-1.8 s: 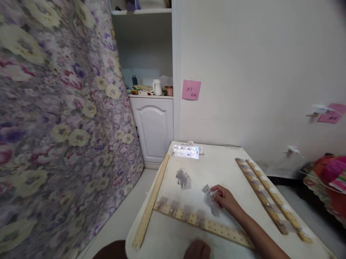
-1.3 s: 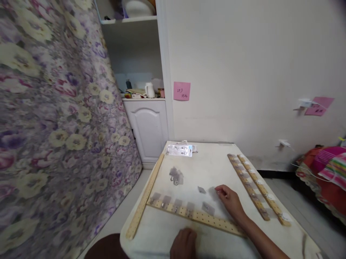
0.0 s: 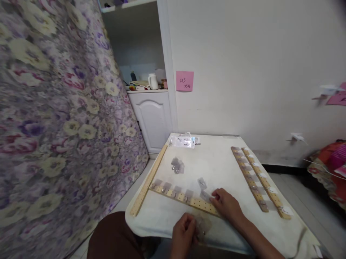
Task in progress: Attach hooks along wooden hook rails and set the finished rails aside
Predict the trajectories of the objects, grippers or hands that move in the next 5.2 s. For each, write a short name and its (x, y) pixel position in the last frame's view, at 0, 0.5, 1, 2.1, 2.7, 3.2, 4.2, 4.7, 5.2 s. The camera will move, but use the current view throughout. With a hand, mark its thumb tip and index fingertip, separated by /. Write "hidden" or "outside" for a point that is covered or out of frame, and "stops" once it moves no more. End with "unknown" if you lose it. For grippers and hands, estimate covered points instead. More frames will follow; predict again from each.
clear adhesive hook: (201, 226) (198, 221) (199, 216) (201, 221) (202, 219) (203, 204) (199, 200) stops
clear adhesive hook: (207, 196) (214, 188) stops
left hand: (196, 217)/(195, 227) (192, 212)/(191, 219) (197, 212)/(195, 217) (197, 218)/(195, 223) (201, 223)/(198, 225) (199, 221)/(198, 220) (195, 227)/(200, 208) stops
right hand: (213, 200)/(213, 198) (223, 189)/(221, 183) (203, 209)/(204, 214) (203, 217)/(207, 217) (207, 215)/(204, 211) (206, 199)/(204, 199) (203, 195)/(199, 194) stops

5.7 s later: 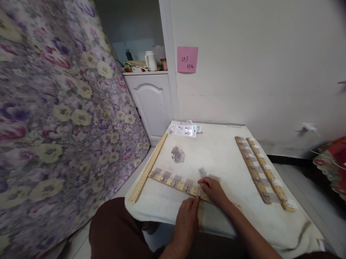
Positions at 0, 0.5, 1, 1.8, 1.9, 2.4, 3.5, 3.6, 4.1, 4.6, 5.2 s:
clear adhesive hook: (215, 178) (215, 178) (215, 178) (215, 178) (215, 178) (212, 178) (204, 199) (205, 200) (206, 200) (220, 195) (216, 195)
left hand: (193, 215)/(200, 197) (192, 215)/(200, 198) (192, 216)/(200, 199) (192, 217)/(199, 198) (191, 217)/(200, 199) (191, 218)/(201, 204) (206, 211)/(204, 208) (207, 210)/(205, 204) (209, 207)/(202, 201) (209, 222)/(212, 217) (209, 217)/(214, 211)
right hand: (203, 184)/(198, 183) (201, 187)/(199, 184) (200, 188)/(199, 185) (202, 185)/(200, 182) (206, 182)/(203, 180) (217, 178)/(216, 178) (219, 200)/(214, 210) (220, 200)/(216, 210) (212, 197)/(209, 191) (221, 191)/(219, 189) (216, 191)/(214, 190)

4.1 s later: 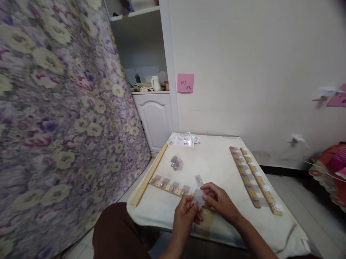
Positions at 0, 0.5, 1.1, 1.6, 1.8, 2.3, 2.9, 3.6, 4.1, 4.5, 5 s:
clear adhesive hook: (198, 198) (213, 198) (211, 200) stops
left hand: (200, 204)/(196, 201) (203, 223)/(206, 219) (203, 219)/(208, 214) (203, 220)/(208, 207) (204, 219)/(209, 207) (204, 219)/(210, 207) (203, 221)/(209, 207) (203, 220)/(210, 207) (203, 219)/(210, 207) (204, 219)/(210, 207) (202, 209)/(208, 205)
right hand: (204, 196)/(202, 191) (214, 195)/(213, 193) (211, 196)/(209, 195) (211, 196)/(209, 195) (211, 195)/(209, 195) (211, 195)/(209, 195) (211, 195)/(209, 195) (210, 199)/(209, 194) (209, 200)/(208, 193) (209, 200)/(208, 193) (218, 190)/(216, 189)

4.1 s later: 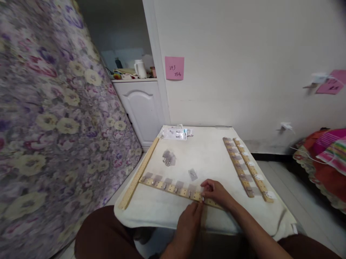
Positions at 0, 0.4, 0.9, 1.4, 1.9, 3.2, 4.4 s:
clear adhesive hook: (192, 174) (192, 174) (192, 174) (193, 172) (203, 173) (214, 192) (219, 198)
left hand: (198, 215)/(204, 202) (199, 215)/(205, 202) (196, 207)/(202, 202) (190, 173)/(192, 171) (198, 172)/(201, 173) (211, 190)/(209, 193) (213, 222)/(218, 208)
right hand: (203, 195)/(202, 187) (203, 195)/(202, 188) (212, 184)/(210, 183) (214, 182)/(212, 181) (217, 179)/(214, 179) (218, 186)/(218, 188) (218, 192)/(216, 195)

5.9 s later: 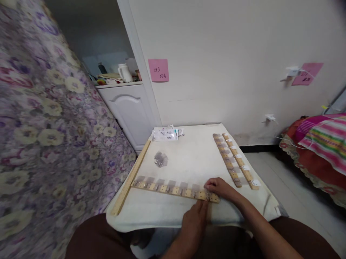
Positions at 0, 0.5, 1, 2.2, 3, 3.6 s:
right hand: (207, 187)/(206, 190) (208, 194)/(206, 190) (208, 194)/(207, 189) (209, 187)/(207, 183) (208, 193)/(206, 185) (217, 200)/(214, 190)

